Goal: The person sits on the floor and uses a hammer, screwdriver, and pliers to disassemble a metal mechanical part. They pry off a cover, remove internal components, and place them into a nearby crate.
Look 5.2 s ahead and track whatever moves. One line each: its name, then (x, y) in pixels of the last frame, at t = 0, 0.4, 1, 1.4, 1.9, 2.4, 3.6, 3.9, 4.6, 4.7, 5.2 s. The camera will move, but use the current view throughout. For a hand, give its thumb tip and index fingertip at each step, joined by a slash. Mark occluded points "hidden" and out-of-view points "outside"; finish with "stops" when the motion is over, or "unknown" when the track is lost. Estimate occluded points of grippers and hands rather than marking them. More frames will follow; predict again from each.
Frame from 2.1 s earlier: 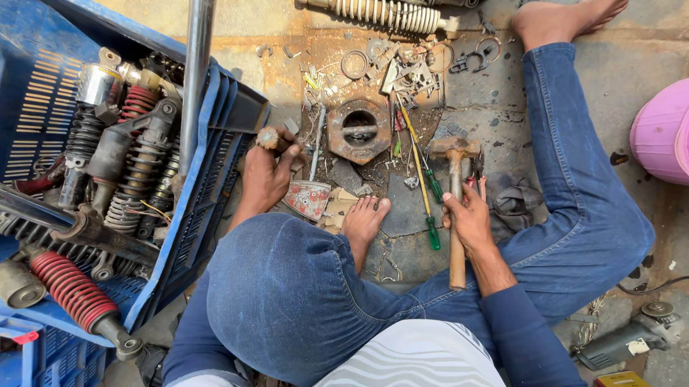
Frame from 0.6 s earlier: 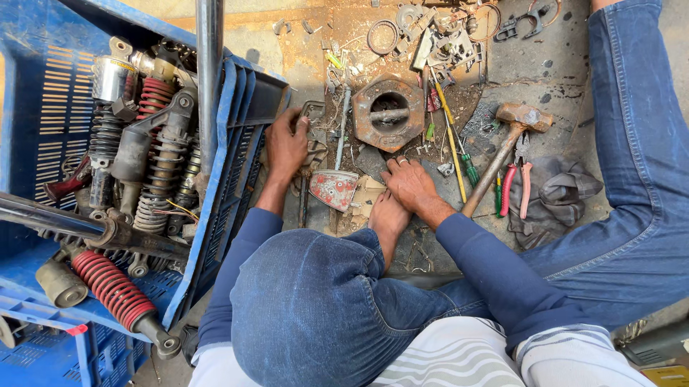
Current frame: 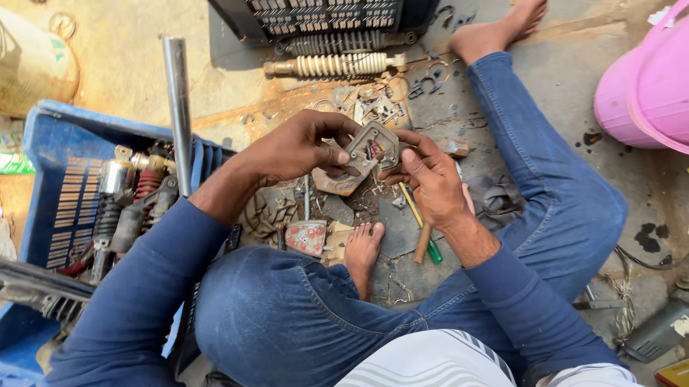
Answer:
wooden-handled hammer: (427, 228) (427, 228) (427, 228) (427, 228) (427, 228) (427, 228) (427, 228) (427, 228) (427, 228) (427, 228) (427, 185)
grey metal plate: (372, 148) (589, 208) (633, 340) (617, 329) (662, 195) hidden hidden hidden hidden hidden hidden
triangular metal part with chipped red paint: (306, 236) (306, 236) (306, 236) (306, 236) (306, 236) (306, 236) (312, 238) (311, 223) (328, 187) stops
left hand: (346, 156)/(361, 137) (404, 181)/(405, 157) (363, 180)/(365, 163) (379, 193)/(384, 177) (396, 186)/(397, 171) (267, 178)/(259, 164) (378, 236)/(381, 229) (319, 241)/(302, 198) (337, 205)/(310, 165) (337, 209)/(307, 169) (337, 201)/(304, 170)
right hand: (406, 154)/(394, 137) (595, 218)/(611, 194) (644, 329)/(658, 336) (618, 317)/(628, 308) (676, 190)/(683, 171) (441, 130)/(442, 103) (433, 183)/(434, 166) (433, 184)/(434, 167) (433, 194)/(440, 183) (426, 197)/(441, 189) (420, 176)/(423, 180)

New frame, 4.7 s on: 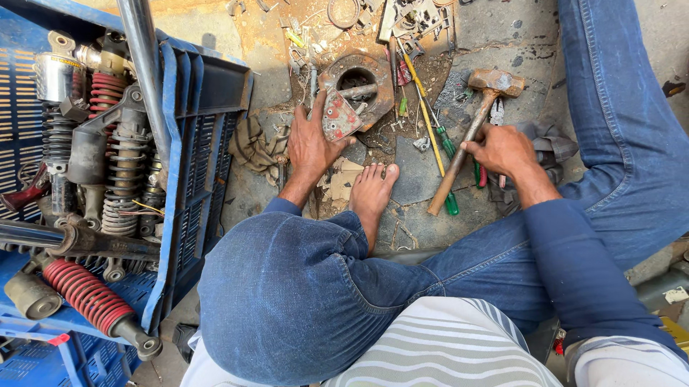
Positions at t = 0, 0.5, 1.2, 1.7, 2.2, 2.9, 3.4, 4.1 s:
triangular metal part with chipped red paint: (339, 116) (340, 109) (325, 122) (341, 123) (350, 131) (351, 134) (354, 133) (356, 129)
left hand: (350, 149)/(318, 94) (352, 139)/(313, 94) (331, 144)/(331, 144) (339, 157)/(329, 118) (354, 165)/(337, 120) (358, 169)/(332, 119) (365, 170)/(328, 119) (360, 163)/(324, 116)
right hand: (460, 145)/(477, 136) (459, 120)/(461, 123) (459, 121)/(465, 119) (459, 125)/(463, 124) (459, 127)/(463, 126) (458, 128)/(463, 126) (458, 129)/(463, 127) (457, 143)/(484, 141)

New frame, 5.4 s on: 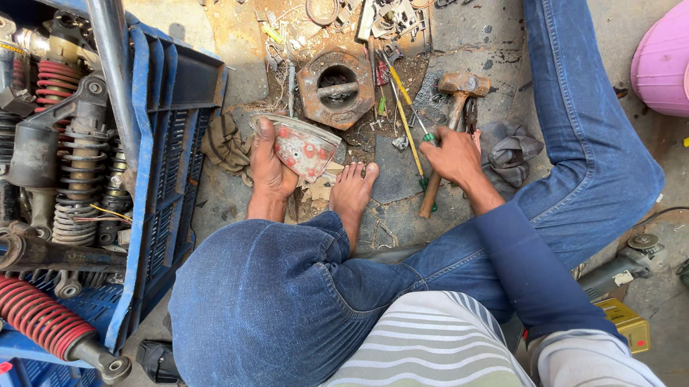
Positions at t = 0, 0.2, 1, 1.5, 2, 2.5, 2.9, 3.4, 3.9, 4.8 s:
triangular metal part with chipped red paint: (301, 147) (310, 139) (286, 141) (274, 132) (274, 126) (268, 119) (253, 116) (249, 122) (223, 86) (220, 82)
long screwdriver with green handle and thick yellow sleeve: (411, 104) (414, 109) (407, 190) (398, 194) (397, 192) (389, 194) (368, 188) (380, 194) (349, 186) (327, 178)
left hand: (263, 122)/(282, 115) (286, 127)/(290, 96) (255, 116)/(270, 100) (221, 89)/(266, 88) (225, 81)/(265, 79) (199, 76)/(250, 68) (182, 79)/(233, 70) (196, 73)/(258, 75) (175, 27)/(214, 20) (159, 46)/(187, 43)
right hand: (426, 147)/(435, 141) (443, 163)/(445, 147) (464, 232)/(444, 202) (457, 234)/(442, 204) (447, 233)/(435, 205) (433, 236)/(422, 206) (409, 231)/(396, 205) (435, 228)/(416, 202) (401, 230)/(382, 217) (364, 228)/(354, 212)

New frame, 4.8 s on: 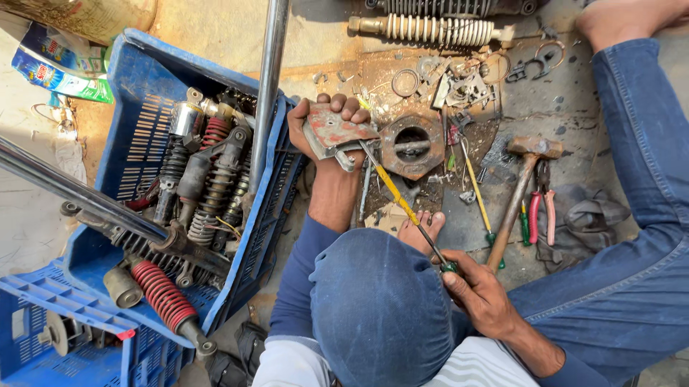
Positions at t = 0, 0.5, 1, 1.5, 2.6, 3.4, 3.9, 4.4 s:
triangular metal part with chipped red paint: (338, 132) (355, 134) (332, 123) (347, 132) (374, 153) (354, 141) (367, 146) (370, 153)
long screwdriver with green handle and thick yellow sleeve: (415, 219) (441, 212) (404, 207) (429, 195) (477, 215) (489, 237) (510, 232) (510, 237)
left hand: (301, 105)/(321, 103) (331, 99)/(341, 94) (301, 87)/(310, 74) (318, 97)/(325, 79) (377, 160)/(399, 116) (316, 114)/(347, 103) (308, 106)/(380, 113) (323, 107)/(384, 111)
right hand: (447, 273)/(436, 256) (494, 268)/(473, 246) (442, 265)/(425, 251) (480, 247)/(461, 212) (559, 273)/(521, 234) (555, 308)/(531, 257) (582, 305)/(559, 255) (590, 303)/(559, 258)

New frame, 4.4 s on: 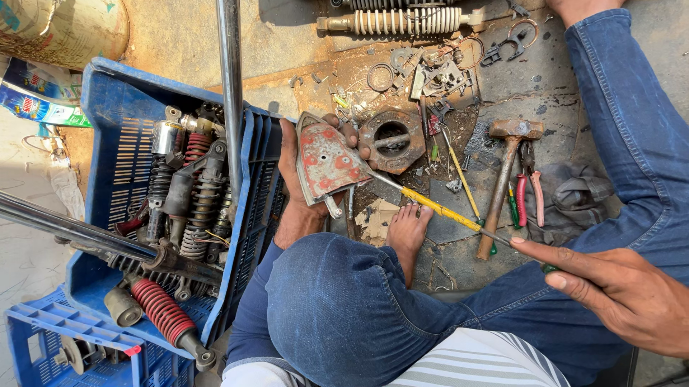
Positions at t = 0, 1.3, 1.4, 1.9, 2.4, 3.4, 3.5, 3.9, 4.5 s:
triangular metal part with chipped red paint: (328, 161) (313, 159) (314, 158) (318, 160) (304, 147) (334, 148) (334, 148) (321, 137) (325, 145)
long screwdriver with green handle and thick yellow sleeve: (472, 226) (431, 223) (430, 222) (443, 224) (416, 226) (439, 227) (438, 228) (408, 228) (408, 235)
left hand: (279, 123)/(336, 121) (269, 127)/(312, 116) (269, 128)/(310, 117) (291, 121)/(334, 126) (278, 107)/(316, 112) (290, 128)/(319, 139) (290, 129)/(319, 139) (281, 121)/(319, 129) (286, 117)/(333, 134)
right hand: (544, 281)/(517, 241) (475, 277)/(464, 243) (478, 273)/(462, 240) (502, 269)/(480, 235) (471, 270)/(453, 242) (505, 270)/(471, 252) (504, 270)/(470, 252) (460, 278)/(433, 255) (465, 283)/(439, 257)

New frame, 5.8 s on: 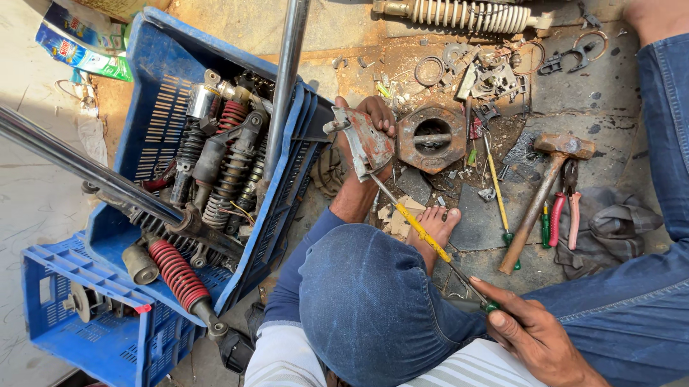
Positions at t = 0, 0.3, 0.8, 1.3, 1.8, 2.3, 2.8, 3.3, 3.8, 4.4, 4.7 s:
triangular metal part with chipped red paint: (365, 141) (366, 143) (364, 154) (368, 152) (350, 135) (366, 112) (370, 122) (368, 128) (374, 136) (359, 119) (370, 126)
long screwdriver with green handle and thick yellow sleeve: (441, 253) (448, 254) (450, 256) (453, 250) (432, 232) (432, 214) (437, 203) (436, 237) (445, 231) (422, 214) (437, 206)
left hand: (336, 102)/(375, 127) (337, 105)/(377, 127) (333, 115)/(366, 133) (336, 117)/(368, 130) (315, 98)/(342, 112) (332, 82)/(361, 90) (341, 101)/(373, 109) (348, 93)/(371, 111) (356, 94)/(376, 115) (330, 95)/(363, 105) (344, 86)/(374, 107)
right hand: (494, 316)/(474, 282) (502, 319)/(481, 286) (504, 318)/(486, 286) (508, 314)/(489, 282) (474, 298)/(463, 263) (464, 282)/(454, 249) (459, 267)/(456, 233) (476, 303)/(461, 268) (497, 295)/(473, 263) (459, 277)/(442, 245) (488, 269)/(466, 238)

